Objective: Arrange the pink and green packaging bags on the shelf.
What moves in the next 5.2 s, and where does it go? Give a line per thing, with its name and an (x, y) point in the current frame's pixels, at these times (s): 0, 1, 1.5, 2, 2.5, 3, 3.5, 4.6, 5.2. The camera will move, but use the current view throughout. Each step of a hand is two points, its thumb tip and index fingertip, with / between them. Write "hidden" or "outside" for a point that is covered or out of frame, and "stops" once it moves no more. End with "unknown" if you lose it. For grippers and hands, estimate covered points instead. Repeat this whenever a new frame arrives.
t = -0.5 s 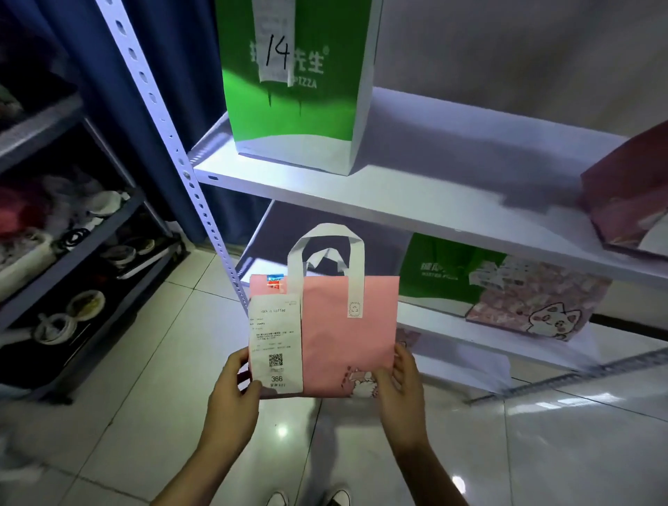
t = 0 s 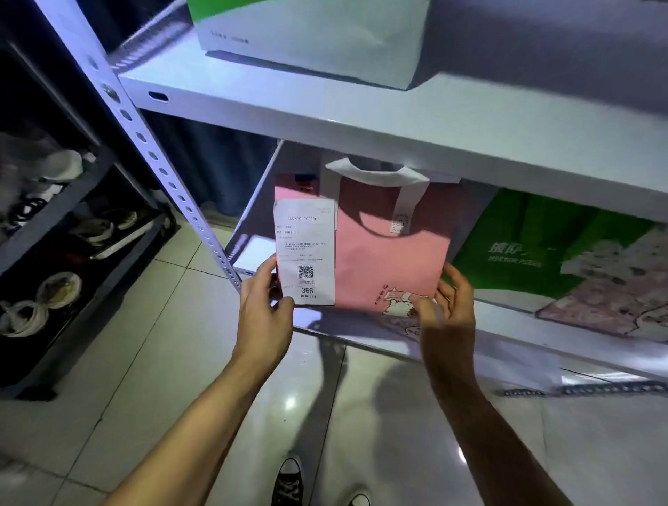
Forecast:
plain pink bag with long receipt: (363, 248) (324, 211) (551, 223) stops
pink patterned cat bag labeled 329: (402, 327) (402, 327) (402, 327) (402, 327) (402, 327) (419, 356) (431, 430) hidden hidden
left hand: (278, 304)/(286, 254) (280, 257)/(287, 225) (298, 301)/(307, 283) (340, 359)/(352, 347) (361, 332)/(362, 314) (371, 321)/(375, 315) (354, 381)/(363, 374) outside unknown
right hand: (418, 305)/(438, 269) (376, 267)/(401, 248) (381, 312)/(404, 284) (421, 385)/(433, 366) (438, 360)/(454, 348) (444, 356)/(445, 349) (451, 421)/(444, 412) outside unknown

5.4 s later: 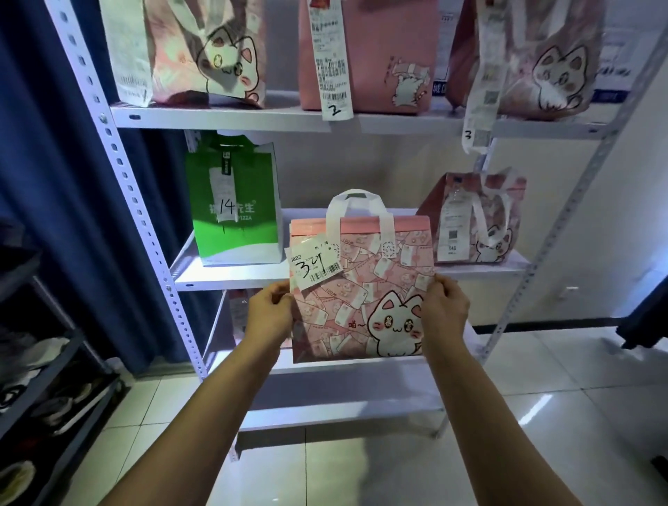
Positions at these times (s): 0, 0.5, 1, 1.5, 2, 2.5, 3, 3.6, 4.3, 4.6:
pink patterned cat bag labeled 329: (361, 290) (374, 222) (376, 207) (361, 204) (355, 209) (356, 209) (359, 207) (310, 232) stops
pink cat bag with receipt 046: (477, 219) (477, 219) (477, 219) (477, 219) (477, 219) (464, 224) (455, 223) (464, 227) stops
left hand: (289, 299)/(301, 287) (312, 236)/(317, 232) (321, 232)/(323, 226) (316, 237)/(314, 224) (316, 244)/(306, 232) (320, 244)/(309, 232) (321, 244)/(310, 231) (326, 291)/(327, 279) (337, 340)/(329, 329) (334, 330)/(326, 327)
right hand: (436, 285)/(420, 279) (420, 230)/(413, 224) (410, 232)/(407, 228) (396, 234)/(392, 232) (464, 247)/(483, 241) (445, 234)/(480, 222) (442, 228)/(472, 218) (458, 271)/(472, 262) (391, 333)/(394, 321) (383, 337)/(384, 326)

